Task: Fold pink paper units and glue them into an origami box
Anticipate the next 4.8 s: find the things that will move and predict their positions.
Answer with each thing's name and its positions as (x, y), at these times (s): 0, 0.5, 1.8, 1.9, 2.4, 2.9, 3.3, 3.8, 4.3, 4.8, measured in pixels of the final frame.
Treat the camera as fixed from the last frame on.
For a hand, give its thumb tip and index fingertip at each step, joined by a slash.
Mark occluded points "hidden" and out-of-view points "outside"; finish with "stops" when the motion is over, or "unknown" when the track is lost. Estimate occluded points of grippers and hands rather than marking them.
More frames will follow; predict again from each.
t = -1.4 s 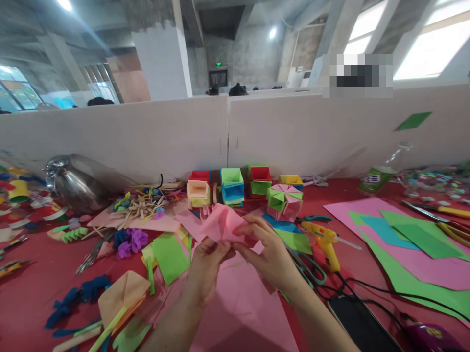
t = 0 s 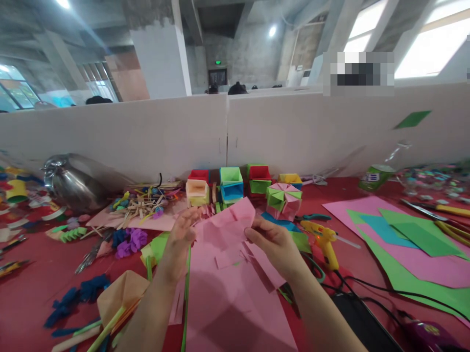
folded pink paper unit: (226, 226) (219, 229) (228, 239) (226, 237) (220, 239) (221, 245) (222, 249) (225, 258) (227, 268) (229, 265)
left hand: (196, 225)/(200, 210) (218, 236)/(213, 238) (224, 242)/(224, 247) (222, 240)/(223, 243) (216, 237)/(216, 238) (214, 234)/(212, 224) (216, 237)/(215, 237) (219, 239)/(222, 246) (220, 240)/(221, 246) (223, 246)/(221, 251)
right hand: (244, 231)/(246, 238) (237, 237)/(239, 241) (239, 228)/(240, 242) (238, 228)/(241, 233) (236, 236)/(231, 232) (238, 236)/(235, 242) (234, 242)/(231, 245) (230, 245)/(228, 245) (235, 235)/(236, 247) (235, 236)/(234, 246)

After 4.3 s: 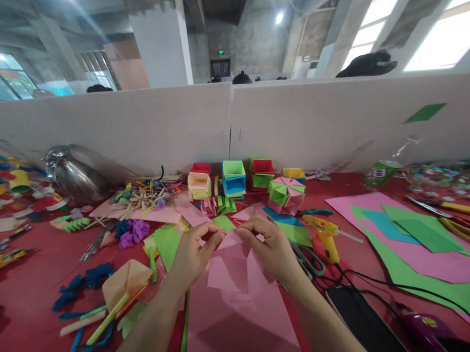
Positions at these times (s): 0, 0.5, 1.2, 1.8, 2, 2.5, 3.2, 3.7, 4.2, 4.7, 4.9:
folded pink paper unit: (230, 259) (232, 257) (224, 228) (224, 226) (221, 236) (216, 252) (220, 248) (218, 249) (218, 254) (228, 241) (234, 236)
left hand: (223, 232)/(224, 238) (226, 238)/(224, 243) (205, 237)/(226, 215) (224, 230)/(222, 226) (229, 236)/(225, 231) (230, 249)/(231, 239) (196, 304)/(221, 235) (227, 247)/(237, 235) (233, 258)/(241, 239) (220, 262)/(213, 212) (230, 244)/(230, 227)
right hand: (238, 227)/(239, 239) (238, 228)/(237, 238) (244, 222)/(246, 226) (232, 236)/(233, 235) (241, 230)/(240, 236) (239, 244)/(232, 242) (240, 248)/(233, 251) (239, 249)/(233, 253) (238, 250)/(230, 256) (255, 237)/(251, 240) (256, 227)/(255, 228)

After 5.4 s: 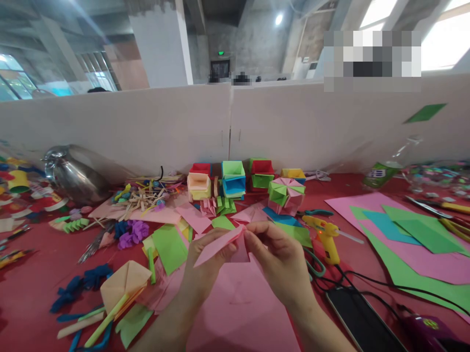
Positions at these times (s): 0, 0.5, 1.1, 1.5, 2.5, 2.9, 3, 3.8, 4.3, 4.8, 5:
folded pink paper unit: (224, 244) (222, 252) (223, 248) (225, 251) (238, 226) (225, 220) (225, 219) (214, 219) (208, 228) (215, 228) (219, 225)
left hand: (238, 243)/(239, 234) (239, 248)/(241, 236) (236, 245)/(237, 243) (241, 248)/(243, 246) (237, 237)/(236, 248) (231, 233)/(231, 242) (234, 236)/(232, 245) (225, 233)/(226, 241) (228, 234)/(230, 241) (235, 239)/(240, 240) (241, 243)/(243, 242)
right hand: (245, 231)/(242, 233) (246, 238)/(241, 240) (241, 237)/(242, 236) (240, 237)/(241, 242) (244, 230)/(242, 227) (236, 235)/(247, 245) (238, 234)/(251, 245) (224, 243)/(237, 257) (231, 238)/(240, 251) (237, 232)/(239, 244) (235, 235)/(240, 243)

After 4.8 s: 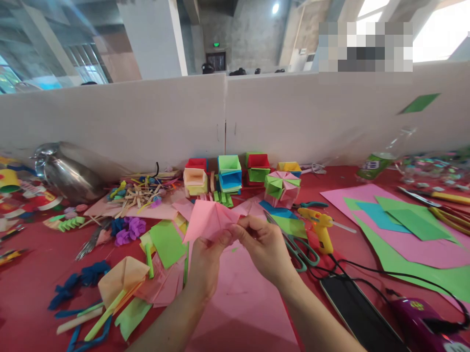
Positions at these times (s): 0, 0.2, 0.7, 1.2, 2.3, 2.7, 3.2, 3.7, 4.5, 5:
folded pink paper unit: (211, 221) (214, 219) (234, 232) (231, 225) (239, 228) (228, 220) (226, 221) (229, 225) (231, 228) (230, 229)
left hand: (231, 232)/(236, 232) (237, 235)/(239, 234) (248, 242)/(250, 235) (243, 240)/(246, 234) (239, 233)/(242, 246) (221, 220)/(223, 232) (221, 222)/(224, 224) (221, 221)/(223, 231) (223, 222)/(222, 235) (222, 222)/(231, 226)
right hand: (232, 225)/(234, 236) (230, 227)/(235, 236) (240, 224)/(250, 235) (244, 216)/(254, 236) (246, 217)/(250, 227) (237, 221)/(235, 212) (244, 219)/(237, 203) (245, 220)/(241, 206) (247, 217)/(248, 211) (239, 229)/(237, 219)

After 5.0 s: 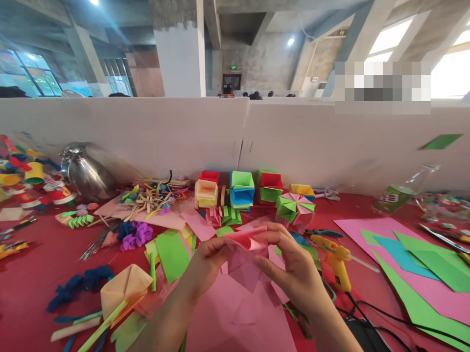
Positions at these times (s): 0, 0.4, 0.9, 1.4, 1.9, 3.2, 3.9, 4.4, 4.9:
folded pink paper unit: (246, 252) (250, 252) (249, 255) (254, 257) (248, 257) (234, 241) (232, 243) (239, 240) (245, 236)
left hand: (237, 243)/(245, 248) (232, 242)/(223, 265) (229, 237)/(230, 265) (241, 250)/(250, 263) (230, 237)/(240, 248) (212, 231)/(217, 248) (212, 229)/(220, 243) (227, 234)/(233, 234) (262, 279)/(244, 264)
right hand: (256, 253)/(255, 242) (246, 261)/(237, 252) (243, 269)/(233, 247) (251, 261)/(240, 250) (253, 260)/(243, 251) (246, 250)/(244, 240) (254, 249)/(250, 247) (252, 243)/(249, 250) (259, 240)/(256, 248)

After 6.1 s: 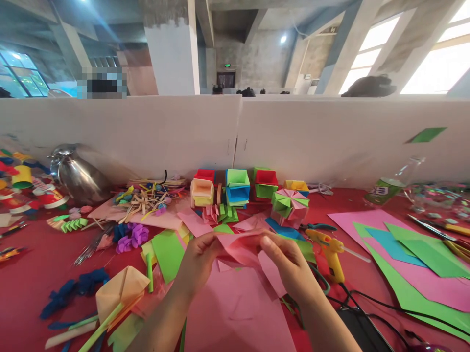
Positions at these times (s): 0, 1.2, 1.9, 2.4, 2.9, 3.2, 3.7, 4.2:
folded pink paper unit: (242, 247) (242, 252) (232, 238) (237, 244) (242, 248) (241, 247) (243, 247) (246, 246)
left hand: (227, 239)/(237, 234) (229, 248)/(239, 243) (219, 230)/(221, 244) (221, 235)/(225, 254) (221, 242)/(217, 254) (222, 242)/(224, 257) (226, 243)/(221, 254) (231, 249)/(230, 236)
right hand: (260, 237)/(248, 253) (251, 241)/(251, 238) (247, 248)/(243, 228) (250, 250)/(239, 242) (256, 249)/(250, 239) (255, 252)/(246, 242) (257, 249)/(249, 247) (258, 245)/(255, 240)

